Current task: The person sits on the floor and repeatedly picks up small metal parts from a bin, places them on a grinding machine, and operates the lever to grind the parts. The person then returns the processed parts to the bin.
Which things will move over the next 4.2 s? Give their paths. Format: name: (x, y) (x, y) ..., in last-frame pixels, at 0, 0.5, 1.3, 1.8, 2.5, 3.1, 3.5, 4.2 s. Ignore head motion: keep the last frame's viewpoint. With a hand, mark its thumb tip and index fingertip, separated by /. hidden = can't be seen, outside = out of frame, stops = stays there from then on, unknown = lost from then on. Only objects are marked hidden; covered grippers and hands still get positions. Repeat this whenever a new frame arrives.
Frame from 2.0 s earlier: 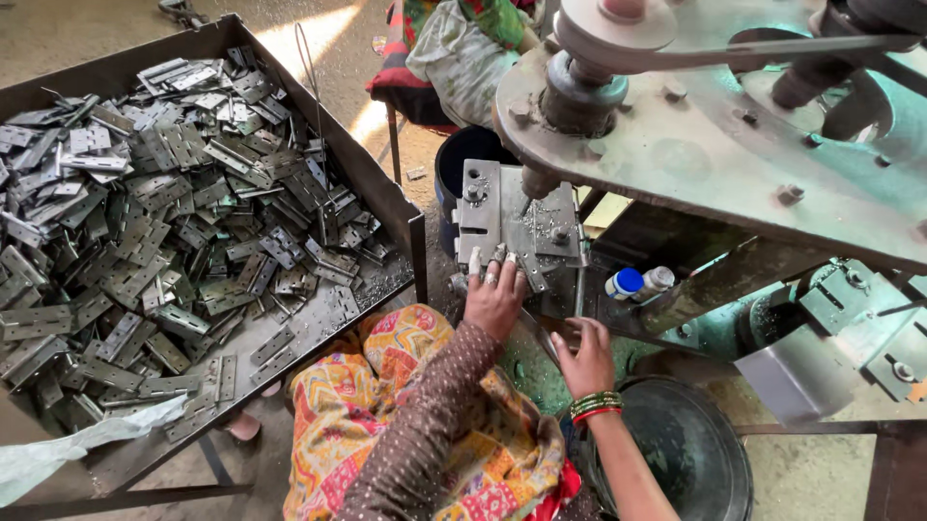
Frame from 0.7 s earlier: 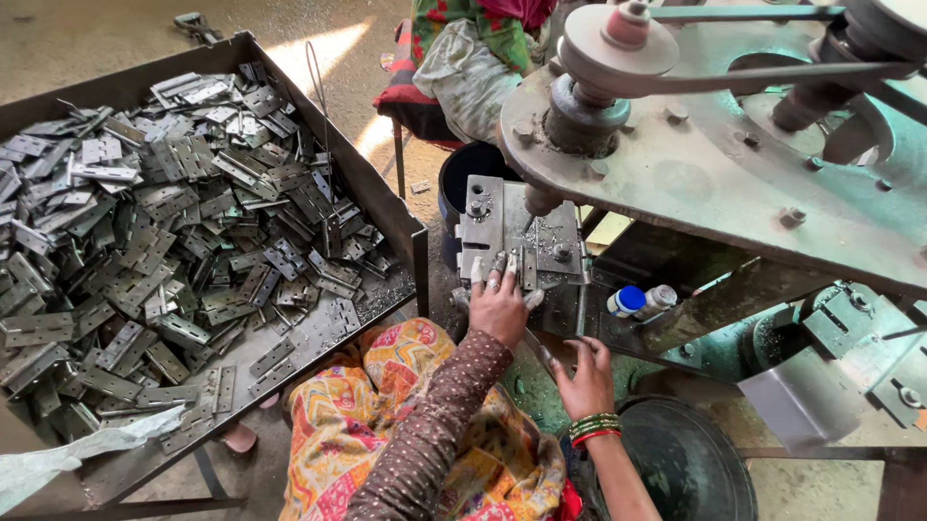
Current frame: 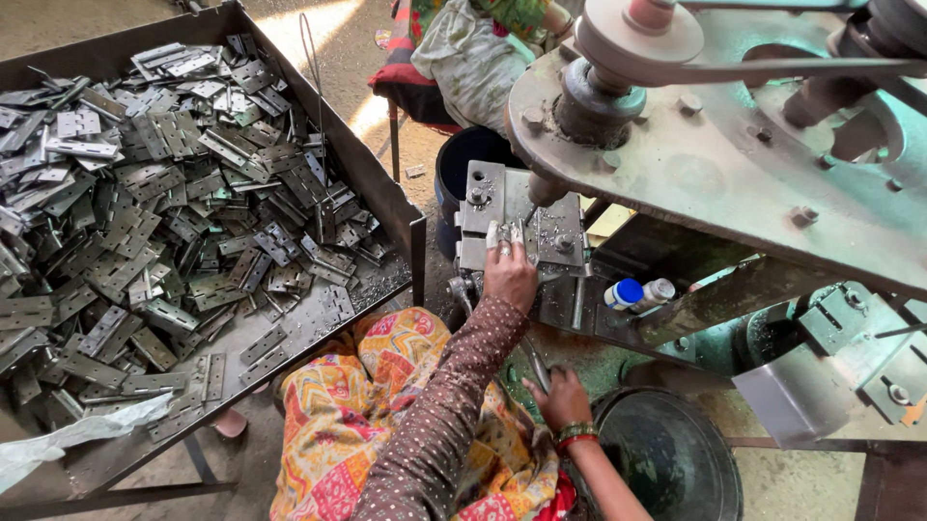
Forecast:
metal lever handle: (532, 356) (542, 336) (539, 340) (538, 348) (538, 353) (548, 327) stops
small steel hinge: (517, 237) (519, 235) (520, 218) (522, 222) (521, 203) stops
left hand: (520, 258)/(513, 265) (518, 259)/(514, 267) (520, 246)/(514, 250) (517, 258)/(511, 264) (486, 266)/(478, 258) (257, 343)/(251, 346) (259, 349)/(254, 353) (258, 346)/(248, 329)
right hand: (533, 369)/(552, 365) (534, 361)/(561, 352) (536, 370)/(559, 359) (534, 380)/(558, 369) (540, 378)/(562, 368) (553, 366)/(580, 359) (548, 363)/(573, 346) (543, 362)/(572, 348)

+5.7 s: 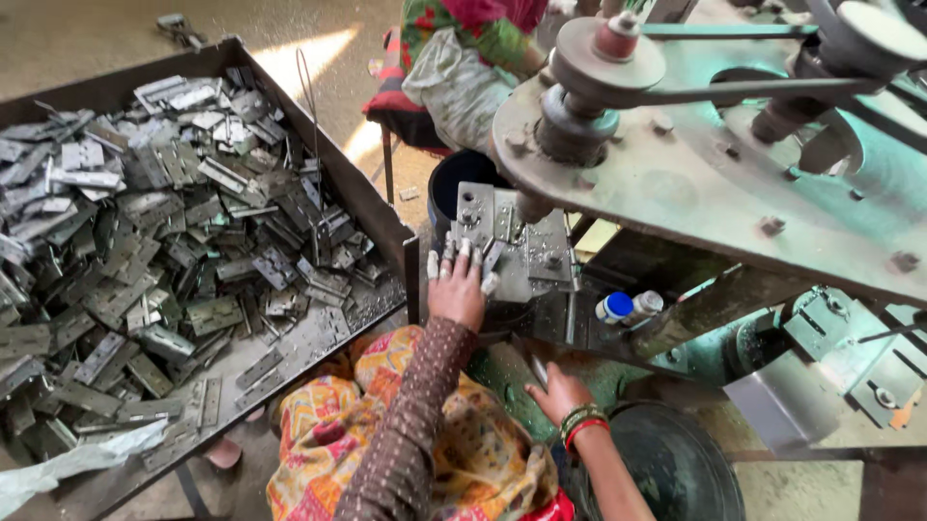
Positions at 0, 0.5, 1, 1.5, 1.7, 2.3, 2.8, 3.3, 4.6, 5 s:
small steel hinge: (488, 260) (504, 279) (502, 254) (501, 253) (503, 246) (489, 245) (493, 239) (496, 242) (497, 251) (498, 289)
left hand: (477, 283)/(476, 262) (508, 312)/(505, 298) (506, 281)/(505, 279) (505, 277)/(502, 275) (509, 277)/(505, 268) (493, 278)/(489, 276) (501, 273)/(494, 273) (502, 274)/(499, 272) (505, 293)/(502, 293) (504, 308)/(505, 295)
right hand: (529, 386)/(553, 375) (530, 386)/(555, 372) (529, 387)/(555, 377) (527, 391)/(548, 382) (525, 392)/(547, 384) (512, 391)/(533, 376) (514, 395)/(535, 383) (522, 394)/(544, 391) (535, 369)/(550, 354) (532, 366)/(547, 354)

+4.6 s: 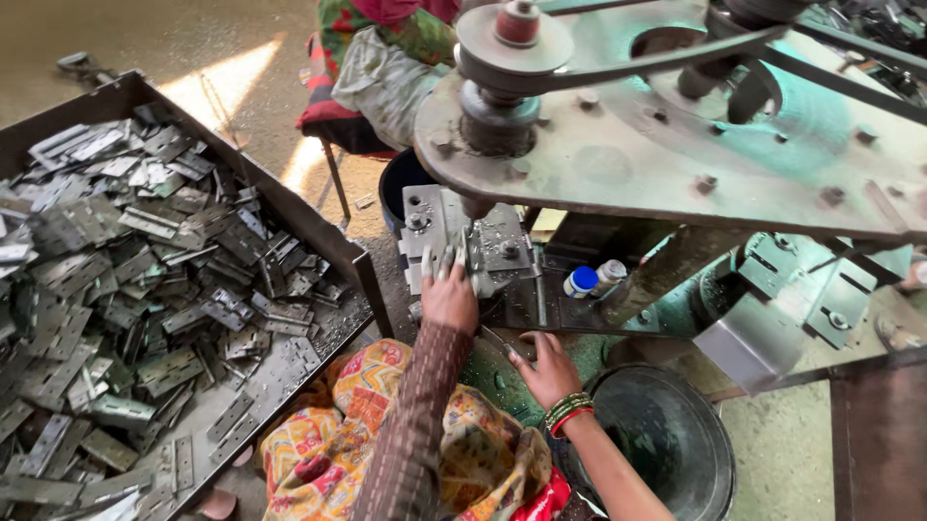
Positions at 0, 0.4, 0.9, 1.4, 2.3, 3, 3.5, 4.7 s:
metal lever handle: (501, 342) (504, 350) (502, 341) (506, 351) (508, 357) (505, 356) (504, 358) (519, 312)
small steel hinge: (456, 246) (462, 286) (440, 253) (467, 269) (458, 247) (454, 231) (453, 217) (460, 214)
small steel hinge: (229, 417) (229, 417) (229, 417) (229, 417) (229, 417) (229, 417) (229, 417) (219, 399)
left hand: (471, 288)/(468, 288) (472, 305)/(470, 291) (446, 288)/(445, 256) (473, 296)/(467, 280) (463, 277)/(461, 275) (467, 272)/(464, 275) (471, 266)/(466, 269) (244, 387)/(242, 380)
right hand: (515, 359)/(528, 340) (511, 357)/(524, 341) (508, 351)/(523, 336) (512, 361)/(523, 344) (502, 386)/(521, 355) (506, 388)/(526, 364) (512, 389)/(527, 380) (538, 352)/(557, 336)

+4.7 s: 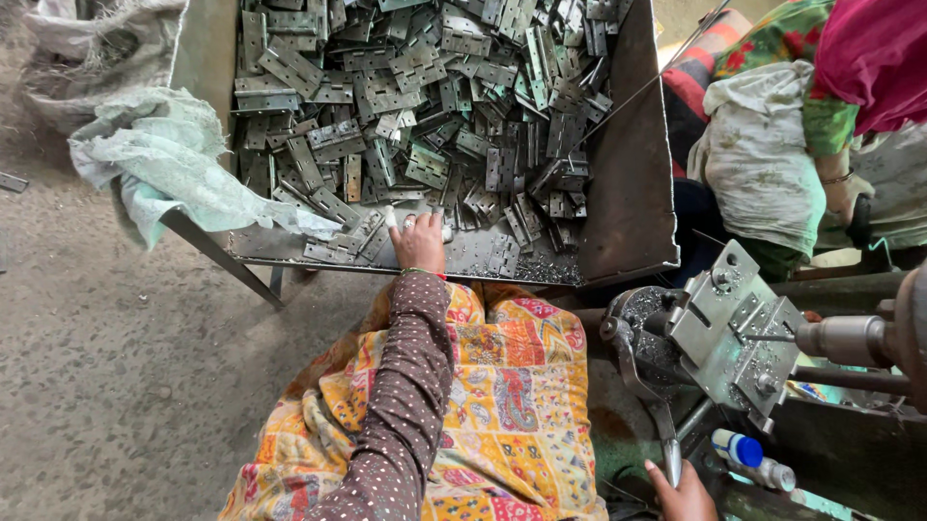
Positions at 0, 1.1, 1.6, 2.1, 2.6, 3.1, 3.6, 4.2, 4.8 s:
metal lever handle: (660, 414) (657, 409) (655, 412) (657, 409) (652, 407) (646, 422) (646, 431) (646, 436) (621, 437)
small steel hinge: (420, 220) (424, 241) (431, 239) (435, 240) (423, 235) (448, 230) (730, 345) (722, 381) (733, 347)
left hand: (435, 229)/(437, 222) (419, 239)/(422, 230) (428, 237)/(428, 235) (441, 240)/(441, 235) (425, 237)/(431, 223) (426, 238)/(432, 215) (695, 355)/(731, 322) (682, 403)/(692, 379) (704, 361)/(704, 348)
right hand: (646, 461)/(666, 464) (642, 454)/(655, 464) (640, 454)/(654, 466) (642, 453)/(657, 464) (637, 450)/(651, 461) (625, 452)/(643, 464) (625, 454)/(645, 462) (625, 459)/(651, 466) (606, 458)/(622, 467)

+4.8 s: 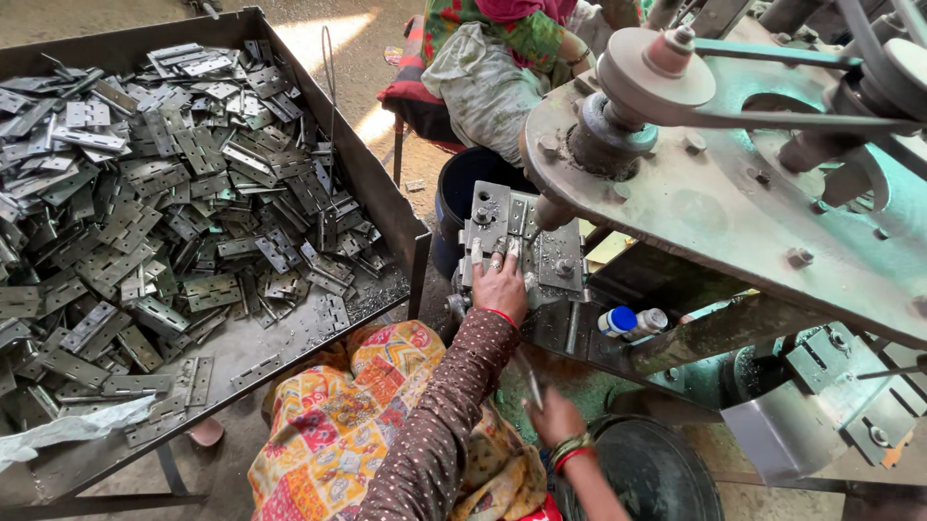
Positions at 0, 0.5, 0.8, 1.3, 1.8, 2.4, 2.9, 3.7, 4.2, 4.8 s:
metal lever handle: (527, 373) (535, 366) (521, 380) (531, 365) (531, 365) (528, 366) (537, 354) (536, 361) (537, 364) (528, 366)
small steel hinge: (516, 255) (515, 253) (517, 242) (517, 229) (516, 231) (517, 226) (533, 290) (511, 264) (513, 271) (516, 253)
left hand: (517, 277)/(515, 267) (513, 284)/(514, 278) (520, 272)/(515, 273) (517, 266)/(515, 270) (513, 268)/(512, 270) (515, 260)/(513, 264) (528, 313)/(528, 301) (510, 282)/(507, 260) (526, 308)/(516, 292) (519, 288)/(518, 285)
right hand: (526, 399)/(545, 395) (528, 399)/(551, 389) (519, 404)/(538, 399) (526, 397)/(550, 394) (524, 398)/(549, 389) (526, 394)/(546, 389) (548, 365)/(565, 353) (545, 373)/(558, 363) (538, 376)/(553, 367) (523, 403)/(544, 394)

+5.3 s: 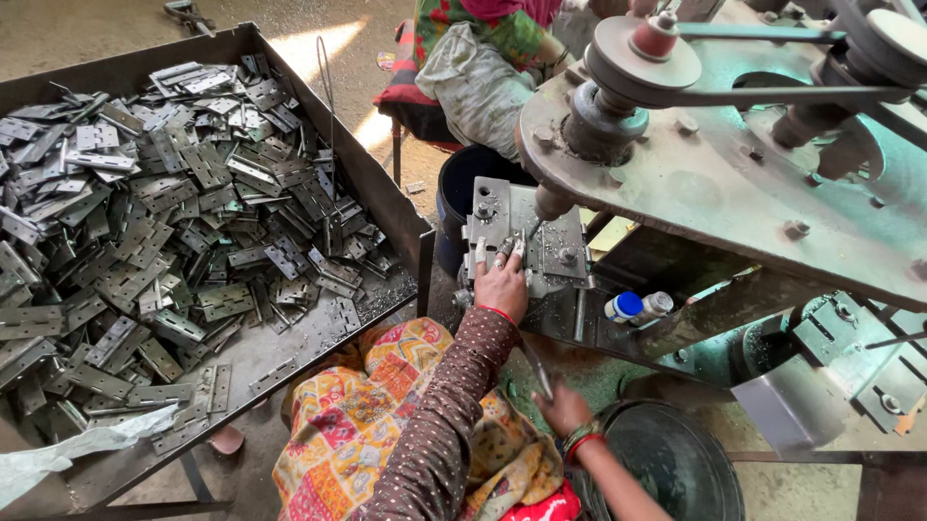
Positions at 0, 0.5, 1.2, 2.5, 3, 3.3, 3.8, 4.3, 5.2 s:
metal lever handle: (535, 365) (540, 360) (538, 351) (547, 330) (549, 330) (545, 333) (540, 332) (542, 333) (534, 350)
small steel hinge: (517, 246) (518, 246) (521, 228) (518, 220) stops
small steel hinge: (272, 378) (272, 378) (272, 378) (259, 372) (260, 380) (251, 368) (271, 374) (281, 361) (483, 267)
left hand: (519, 283)/(518, 282) (517, 284)/(516, 283) (519, 266)/(517, 264) (278, 371)/(270, 366) (268, 371)/(273, 362) (264, 366)/(257, 359) (264, 382)/(269, 375) (261, 376)/(261, 363) (517, 295)/(499, 269)
right hand: (534, 392)/(555, 384) (536, 387)/(560, 367) (535, 383)/(560, 373) (557, 371)/(580, 357) (560, 373)/(583, 359) (556, 375)/(580, 366) (551, 373)/(575, 366) (550, 373)/(575, 364) (532, 384)/(558, 367)

